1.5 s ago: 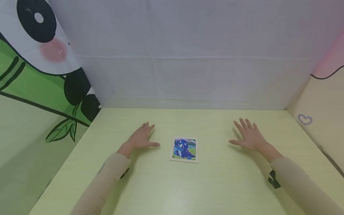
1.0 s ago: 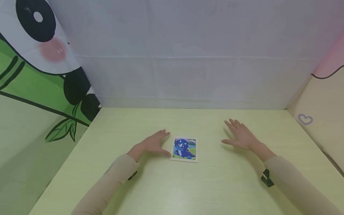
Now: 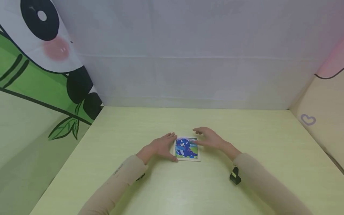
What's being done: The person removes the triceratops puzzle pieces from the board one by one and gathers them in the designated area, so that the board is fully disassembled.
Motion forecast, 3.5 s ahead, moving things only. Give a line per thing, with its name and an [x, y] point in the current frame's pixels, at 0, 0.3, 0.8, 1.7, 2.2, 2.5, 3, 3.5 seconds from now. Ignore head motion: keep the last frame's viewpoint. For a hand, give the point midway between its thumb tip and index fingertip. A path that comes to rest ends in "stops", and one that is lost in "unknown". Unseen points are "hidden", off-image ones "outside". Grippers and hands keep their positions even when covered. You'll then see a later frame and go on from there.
right hand: [188, 136] [181, 138] [177, 141] stops

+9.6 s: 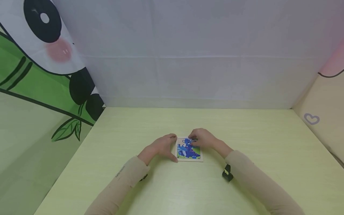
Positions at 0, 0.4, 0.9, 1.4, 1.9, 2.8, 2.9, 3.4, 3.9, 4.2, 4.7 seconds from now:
blue dinosaur frill edge puzzle piece: [188, 142] [188, 141] [196, 139] [216, 138] [222, 140] stops
right hand: [185, 141] [184, 140] [194, 138] [213, 138] [219, 140] [219, 140] [219, 140] [212, 137] [197, 140] [191, 142] [191, 142]

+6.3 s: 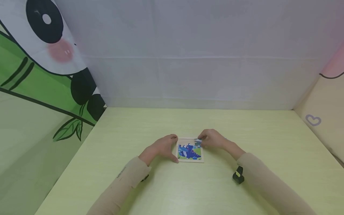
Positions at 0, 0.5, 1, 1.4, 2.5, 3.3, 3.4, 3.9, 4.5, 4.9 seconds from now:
sky and hill corner puzzle piece: [198, 143] [212, 141] [229, 141] [233, 142] stops
right hand: [195, 141] [209, 140] [225, 140] [230, 141] [230, 141] [214, 136] [207, 137] [186, 142] [180, 147] [179, 148]

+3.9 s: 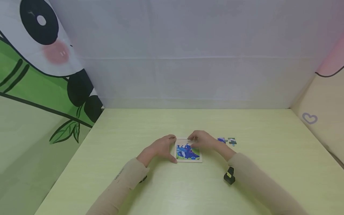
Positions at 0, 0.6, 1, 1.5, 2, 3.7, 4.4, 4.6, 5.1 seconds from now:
light blue edge puzzle piece: [180, 149] [180, 149] [180, 149] [180, 148] [181, 148] [212, 149] stops
right hand: [184, 143] [178, 147] [178, 148] [178, 146] [178, 145] [209, 146] [208, 146] [208, 146] [203, 143]

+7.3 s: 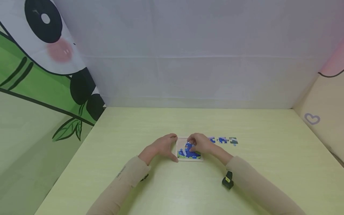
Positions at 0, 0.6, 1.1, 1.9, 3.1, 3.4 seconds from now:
dark blue dinosaur body puzzle piece: [189, 148] [189, 147] [189, 147] [215, 144] [226, 150] [226, 150]
right hand: [183, 146] [184, 146] [185, 144] [211, 144] [221, 148] [220, 148]

